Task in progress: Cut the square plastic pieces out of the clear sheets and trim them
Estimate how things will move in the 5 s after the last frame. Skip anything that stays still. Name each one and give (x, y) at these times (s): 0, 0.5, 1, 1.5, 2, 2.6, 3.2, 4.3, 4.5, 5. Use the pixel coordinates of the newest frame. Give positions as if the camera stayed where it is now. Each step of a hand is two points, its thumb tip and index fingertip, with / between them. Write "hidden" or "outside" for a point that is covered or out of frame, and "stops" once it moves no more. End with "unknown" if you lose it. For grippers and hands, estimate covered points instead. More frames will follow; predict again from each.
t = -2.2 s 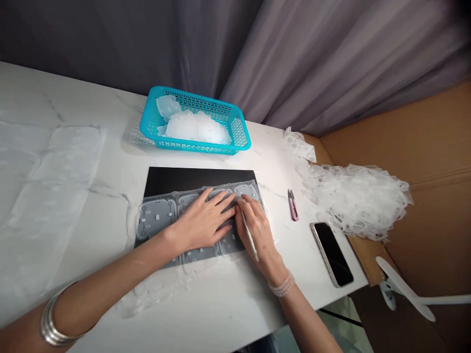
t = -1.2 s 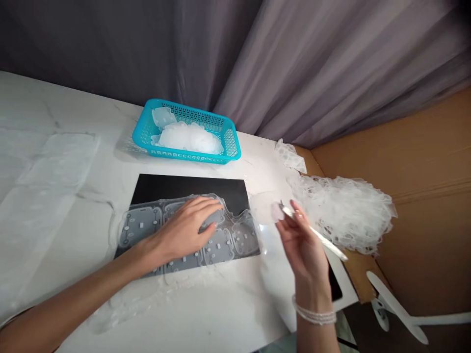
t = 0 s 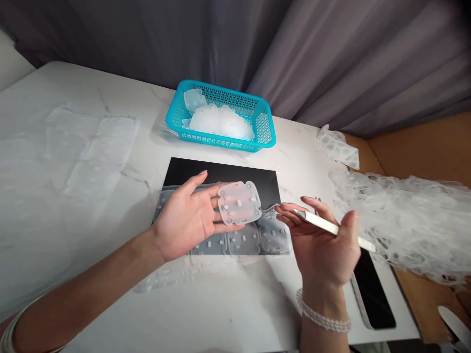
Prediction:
white craft knife: (333, 228) (337, 230) (337, 229) (339, 230) (319, 225) (314, 249) (329, 222) (389, 265) (397, 271) (370, 266)
clear molded plastic sheet: (219, 226) (219, 226) (219, 226) (219, 226) (219, 226) (219, 226) (219, 226) (215, 227) (215, 214) (215, 218)
square translucent plastic piece: (239, 203) (240, 203) (240, 203) (239, 201) (259, 204) (239, 223) (200, 113) hidden hidden hidden
left hand: (209, 172)/(242, 183) (209, 171)/(242, 183) (209, 172)/(242, 183) (211, 174)/(237, 181) (220, 185)/(239, 191) (218, 182)/(247, 193) (211, 110)/(211, 84) (266, 176)/(262, 177) (270, 164)/(266, 165) (265, 176)/(264, 180)
right hand: (359, 208)/(305, 202) (356, 208)/(310, 202) (353, 208)/(312, 202) (349, 208)/(313, 204) (323, 199)/(291, 196) (317, 207)/(273, 225) (336, 209)/(333, 216) (416, 250)/(370, 245) (411, 247)/(357, 240) (344, 228)/(324, 223)

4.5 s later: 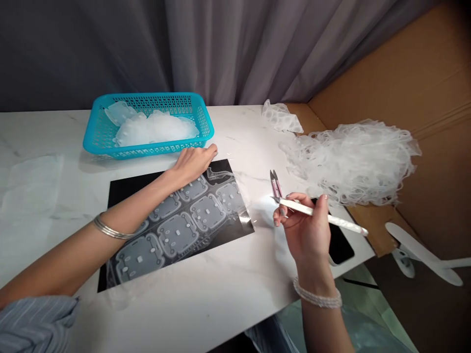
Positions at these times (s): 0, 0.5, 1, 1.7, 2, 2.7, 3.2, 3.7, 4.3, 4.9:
white craft knife: (319, 215) (299, 219) (277, 222) (245, 227) (243, 236) (354, 201) (286, 205) (281, 209) (258, 202) (223, 229)
clear molded plastic sheet: (174, 223) (173, 226) (169, 225) (170, 218) (170, 218) (163, 221) (141, 224) stops
square translucent plastic piece: (230, 199) (230, 199) (230, 199) (230, 199) (230, 199) (294, 177) (242, 195) (191, 211) (192, 214) (199, 220)
left hand: (215, 156)/(215, 157) (213, 169)/(216, 173) (216, 178)/(231, 170) (211, 224)/(219, 210) (212, 224)/(219, 207) (210, 224)/(221, 207) (196, 211)/(209, 196) (147, 190)/(202, 188) (154, 189)/(204, 192) (172, 193)/(202, 193)
right hand: (325, 190)/(290, 200) (276, 194)/(264, 195) (245, 202)/(244, 198) (224, 207)/(220, 211) (224, 212)/(219, 215) (315, 182)/(315, 175) (270, 186)/(259, 178) (292, 183)/(239, 186) (256, 179)/(224, 185) (231, 193)/(189, 216)

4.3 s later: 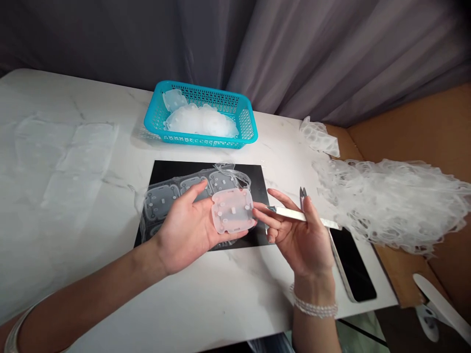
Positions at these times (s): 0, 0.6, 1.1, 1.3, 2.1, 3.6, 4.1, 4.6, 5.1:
white craft knife: (303, 217) (281, 235) (306, 223) (309, 226) (326, 183) (243, 273) (243, 275) (245, 264) (237, 271)
square translucent plastic piece: (233, 211) (240, 218) (189, 112) (195, 116) hidden hidden hidden hidden hidden
left hand: (211, 179)/(247, 192) (219, 186)/(243, 192) (168, 106)/(187, 109) (183, 102)/(185, 110) (222, 234)/(236, 210) (216, 242)/(227, 223) (216, 241)/(227, 223) (217, 241)/(222, 221) (216, 240)/(221, 222)
right hand: (306, 194)/(267, 191) (289, 202)/(248, 214) (307, 200)/(293, 212) (305, 200)/(282, 211) (328, 160)/(294, 159) (229, 238)/(217, 229) (230, 237)/(218, 229) (226, 229)/(218, 223) (226, 235)/(215, 229)

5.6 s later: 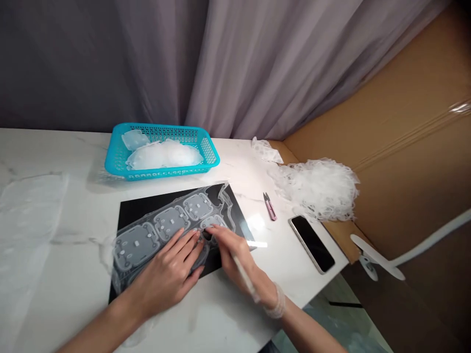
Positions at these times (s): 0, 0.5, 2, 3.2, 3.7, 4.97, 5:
white craft knife: (241, 271) (329, 241) (265, 245) (276, 199) (244, 206) (208, 237) (205, 237)
clear molded plastic sheet: (174, 238) (168, 242) (166, 238) (183, 240) stops
square translucent plastic piece: (214, 225) (280, 212) (203, 245) hidden hidden hidden hidden
left hand: (202, 264)/(207, 243) (204, 259)/(209, 245) (170, 222)/(210, 222) (187, 239)/(199, 218) (198, 228)/(197, 206) (192, 231)/(195, 211) (191, 231)/(195, 211)
right hand: (219, 238)/(207, 228) (309, 214)/(305, 205) (268, 217)/(233, 224) (268, 184)/(253, 187) (224, 192)/(218, 196) (194, 213)/(186, 209) (194, 214)/(185, 209)

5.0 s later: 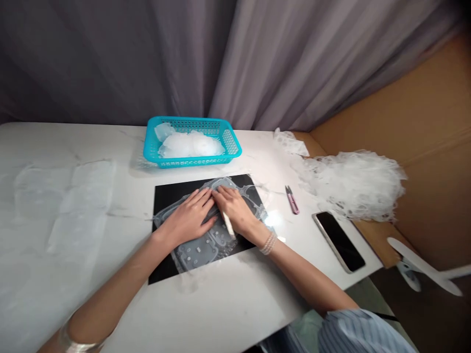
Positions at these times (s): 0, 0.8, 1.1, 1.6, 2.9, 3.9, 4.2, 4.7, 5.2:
white craft knife: (227, 222) (325, 194) (315, 197) (319, 193) (318, 199) (292, 192) (299, 186) (298, 219) (255, 251)
clear molded plastic sheet: (206, 222) (200, 232) (204, 231) (204, 231) (204, 231) (209, 224) (207, 220) (216, 217) (208, 215)
square translucent plastic piece: (224, 184) (288, 178) (274, 179) (226, 194) (237, 192) hidden hidden hidden hidden
left hand: (215, 215)/(217, 197) (216, 206)/(216, 200) (239, 182)/(241, 180) (201, 169)/(232, 173) (204, 176)/(231, 175) (220, 176)/(222, 166) (224, 178)/(223, 178) (217, 194)/(223, 188) (213, 244)/(225, 230)
right hand: (217, 200)/(209, 195) (308, 178)/(308, 169) (297, 172)/(293, 165) (324, 167)/(279, 170) (299, 175)/(289, 189) (268, 180)/(280, 185) (277, 178)/(288, 180) (273, 192)/(265, 187) (226, 231)/(222, 231)

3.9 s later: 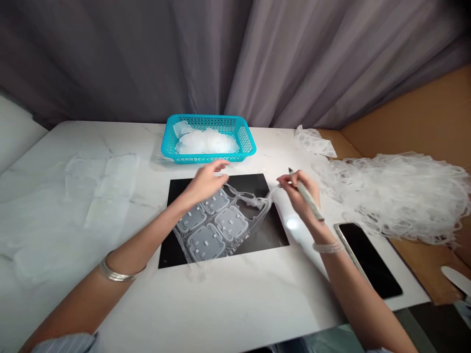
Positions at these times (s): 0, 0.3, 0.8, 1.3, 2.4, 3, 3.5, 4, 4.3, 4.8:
white craft knife: (308, 197) (318, 191) (311, 227) (259, 256) (243, 274) (370, 232) (310, 231) (301, 247) (309, 254) (283, 256)
clear molded plastic sheet: (215, 222) (215, 218) (223, 215) (216, 213) (216, 213) (209, 216) (199, 210) stops
square translucent plastic piece: (231, 224) (231, 224) (231, 224) (231, 224) (231, 224) (297, 200) (264, 213) (213, 233) (213, 233) (216, 235)
left hand: (229, 175)/(232, 165) (235, 177)/(233, 177) (226, 192)/(232, 187) (218, 242)/(231, 230) (215, 242)/(222, 230) (217, 240)/(226, 226) (219, 227)/(226, 228) (188, 200)/(227, 207) (186, 201)/(226, 207) (190, 203)/(229, 211)
right hand: (281, 182)/(295, 189) (293, 180)/(305, 183) (285, 195)/(276, 189) (231, 231)/(227, 231) (228, 236)/(221, 222) (332, 204)/(333, 196) (294, 209)/(290, 203) (325, 217)/(263, 218) (286, 212)/(278, 236) (236, 230)/(262, 241)

